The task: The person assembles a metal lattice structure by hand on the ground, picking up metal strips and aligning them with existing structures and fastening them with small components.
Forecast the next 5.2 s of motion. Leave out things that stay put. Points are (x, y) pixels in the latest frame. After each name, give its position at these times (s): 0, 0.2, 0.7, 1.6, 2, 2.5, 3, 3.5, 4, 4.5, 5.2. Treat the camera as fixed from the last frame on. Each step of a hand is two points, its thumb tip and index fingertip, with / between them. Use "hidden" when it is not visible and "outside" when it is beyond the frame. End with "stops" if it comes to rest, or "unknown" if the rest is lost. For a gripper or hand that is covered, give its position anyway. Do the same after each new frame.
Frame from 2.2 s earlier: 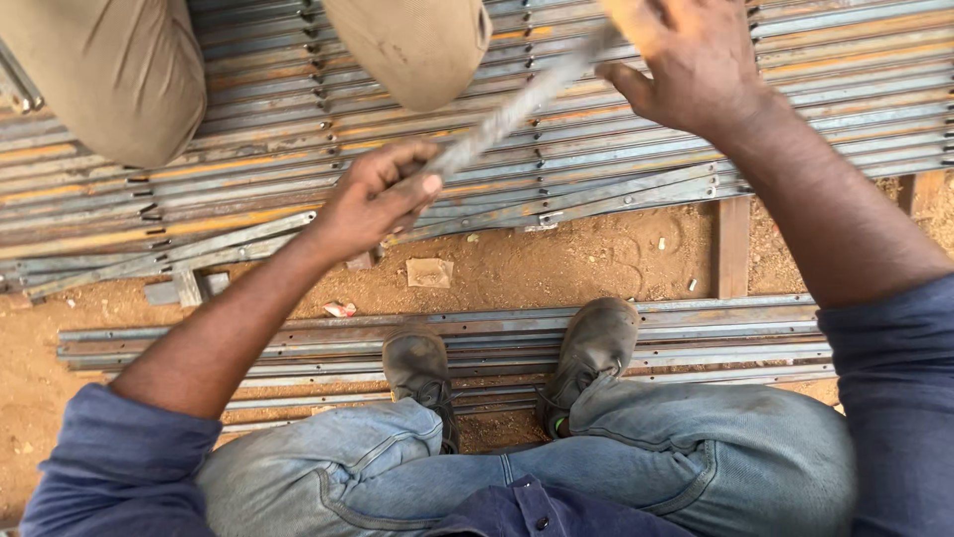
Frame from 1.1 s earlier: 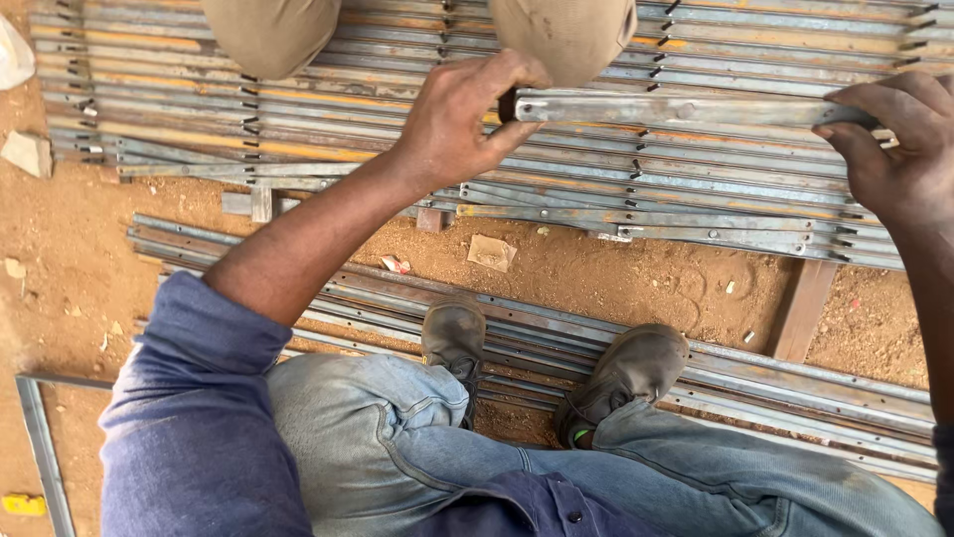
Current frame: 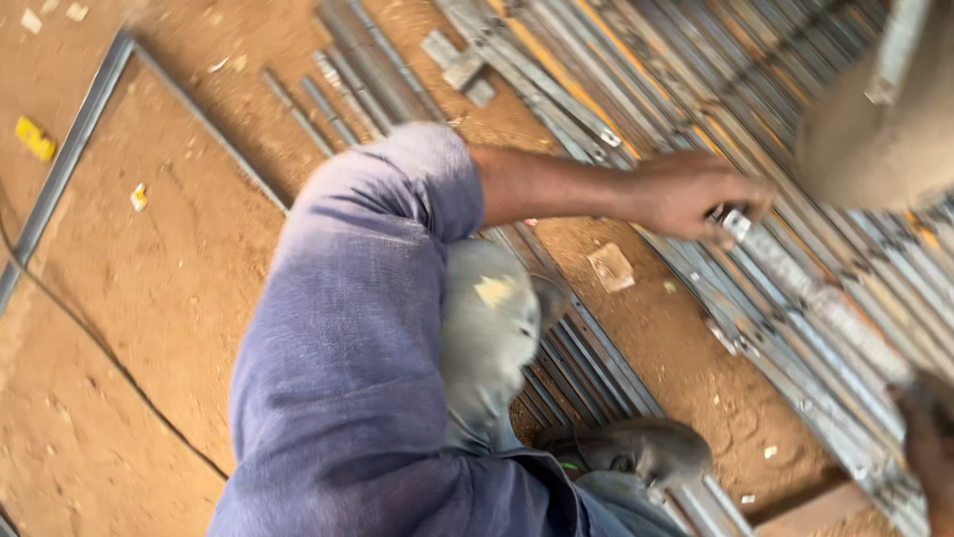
riveted pair of flat metal strips: (850, 325) (805, 341) (702, 235) hidden hidden hidden hidden hidden hidden hidden hidden
flat metal link strip: (544, 78) (544, 78) (544, 78) outside outside outside outside outside outside outside outside
left hand: (734, 244)/(748, 223) (665, 260)/(678, 247) (338, 149)/(304, 168) (365, 179)/(328, 210) (370, 180)/(332, 209) (374, 181)/(336, 212) (381, 184)/(344, 213) (389, 181)/(350, 210) (390, 181)/(354, 209) (392, 180)/(354, 206) (385, 176)/(347, 201)
right hand: (868, 388)/(889, 373) (851, 389)/(865, 369) (700, 258)/(697, 219) (353, 3)/outside outside outside outside outside outside outside outside

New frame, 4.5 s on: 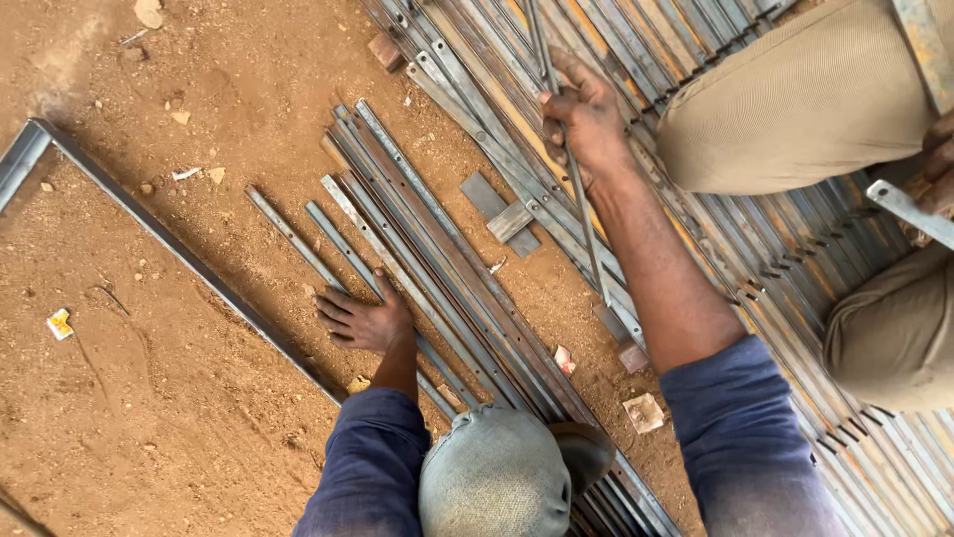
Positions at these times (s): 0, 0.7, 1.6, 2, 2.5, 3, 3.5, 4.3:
riveted pair of flat metal strips: hidden hidden (720, 457) (743, 489) outside (778, 533) outside outside
flat metal link strip: (563, 127) (619, 100) outside hidden hidden hidden hidden hidden
left hand: (379, 270)/(321, 289) (373, 269)/(315, 286) (363, 226)/(299, 241) (635, 389)/(702, 367) (692, 420)/(717, 407) (689, 422)/(717, 410) (695, 489)/(725, 484) outside
right hand: (544, 100)/(558, 46) (617, 23)/outside (719, 474)/(709, 476) (739, 515)/(756, 498) outside outside outside outside

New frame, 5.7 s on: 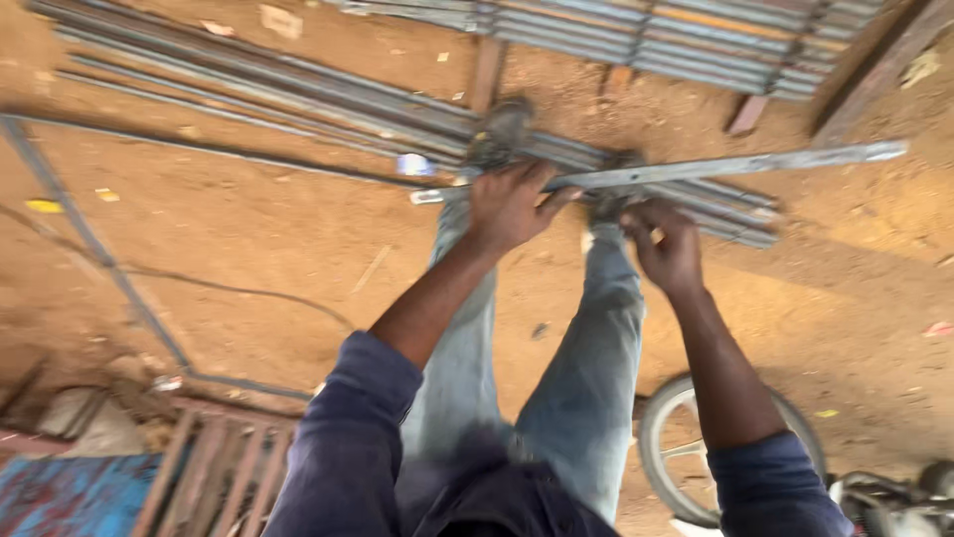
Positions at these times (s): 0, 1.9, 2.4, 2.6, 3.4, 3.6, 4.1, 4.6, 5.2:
riveted pair of flat metal strips: (656, 173) (551, 97) (565, 120) (542, 95) (516, 39) (538, 57) (565, 71) (565, 66) (564, 15)
riveted pair of flat metal strips: hidden hidden outside outside (393, 19) stops
right hand: (625, 217)/(624, 212) (577, 129)/(576, 112) (609, 149)/(609, 133) (594, 119)/(598, 109) (579, 95)/(579, 67) (562, 106)/(569, 80) (557, 101)/(558, 98) (559, 101)/(554, 98) (551, 87)/(547, 65)

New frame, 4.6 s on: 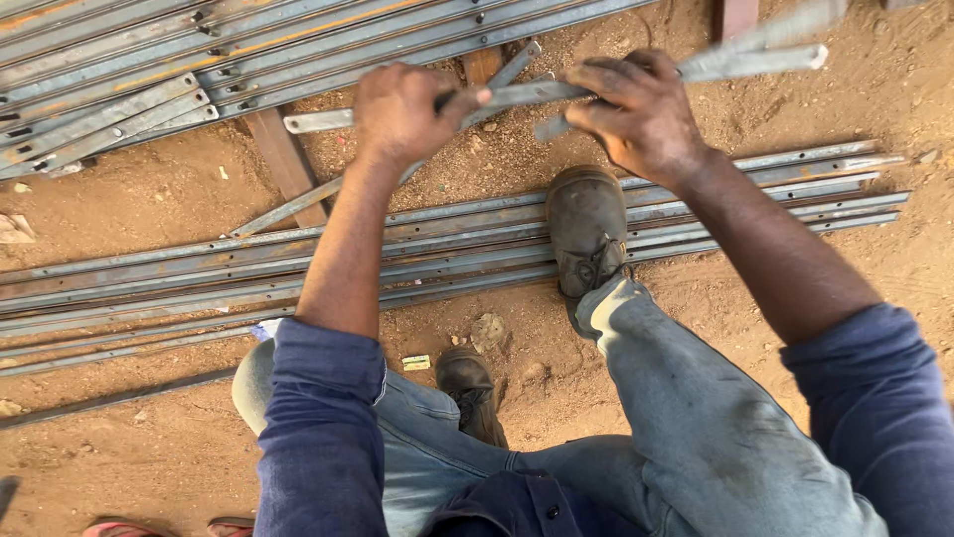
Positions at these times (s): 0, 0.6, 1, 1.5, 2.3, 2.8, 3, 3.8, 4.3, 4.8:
riveted pair of flat metal strips: (552, 90) (515, 41) (501, 46) (508, 47) outside stops
riveted pair of flat metal strips: (391, 161) (391, 161) (391, 161) (391, 161) (413, 147) (493, 137) (483, 174) (150, 271) (290, 282) (304, 239)
left hand: (483, 95)/(443, 119) (464, 48)/(428, 56) (468, 57)/(435, 56) (462, 65)/(437, 39) (465, 136)/(462, 112) (487, 171)/(481, 140) (498, 186)/(485, 135) (234, 334)/(258, 226) (230, 350)/(230, 316) (248, 320)/(279, 227)
right hand: (580, 109)/(572, 112) (562, 101)/(542, 87) (567, 102)/(545, 92) (553, 75)/(541, 72) (578, 89)/(551, 69) (658, 71)/(655, 28) (625, 103)/(615, 56) (303, 278)/(276, 253) (425, 242)/(426, 219) (450, 207)/(440, 165)

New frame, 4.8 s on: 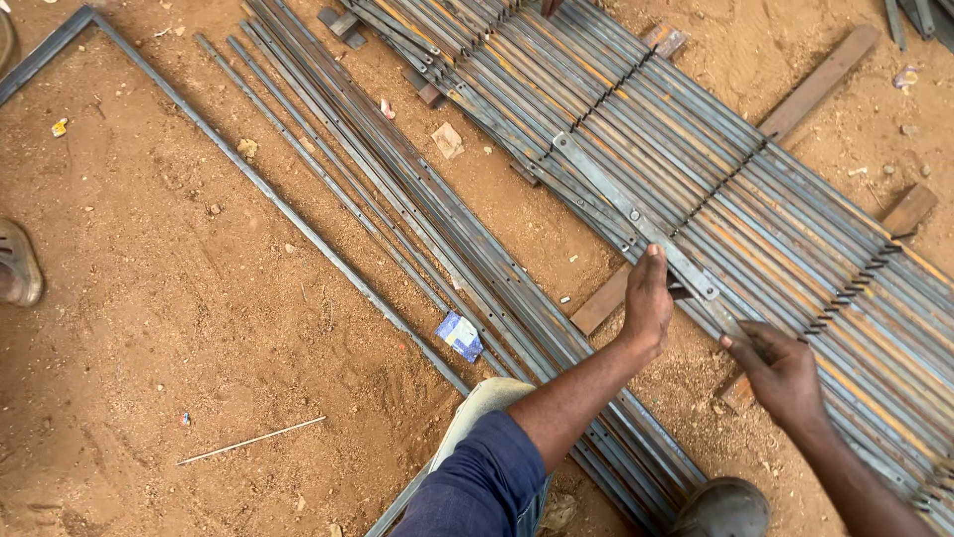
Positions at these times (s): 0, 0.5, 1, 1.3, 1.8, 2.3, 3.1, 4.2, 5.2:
riveted pair of flat metal strips: (689, 273) (678, 271) (678, 274) (680, 275) (669, 273) (695, 300) (666, 285) (675, 303) (669, 327)
left hand: (653, 249)/(672, 254) (648, 246)/(645, 238) (646, 251)/(643, 242) (645, 250)/(645, 243) (636, 244)/(640, 245) (636, 258)/(648, 267) (611, 253)/(640, 268) (574, 197)/(609, 206) (577, 210)/(602, 229)
right hand: (733, 343)/(734, 331) (712, 345)/(712, 337) (707, 346)/(707, 340) (708, 345)/(707, 337) (694, 341)/(694, 331) (707, 352)/(719, 330) (668, 345)/(673, 335) (674, 370)/(683, 359) (661, 389)/(674, 379)

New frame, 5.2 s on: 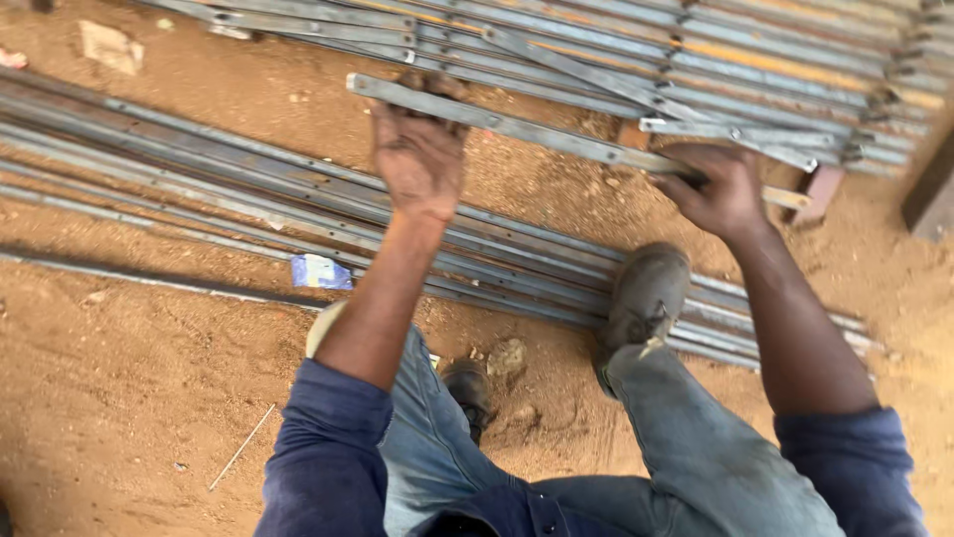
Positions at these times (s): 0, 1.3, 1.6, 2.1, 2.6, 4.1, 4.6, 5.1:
riveted pair of flat metal strips: (581, 146) (633, 149) (679, 106) (670, 146) (631, 154) (665, 98) (688, 102) (655, 136)
left hand: (366, 98)/(416, 87) (373, 97)/(413, 83) (349, 98)/(389, 69) (403, 96)/(413, 68) (384, 104)/(416, 78) (381, 99)/(338, 71) (423, 98)/(287, 77) (440, 88)/(327, 66)
right hand: (654, 177)/(664, 153) (662, 171)/(677, 155) (688, 133)/(700, 125) (697, 162)/(702, 150) (674, 164)/(683, 143) (690, 129)/(706, 118) (700, 129)/(718, 113) (686, 132)/(706, 110)

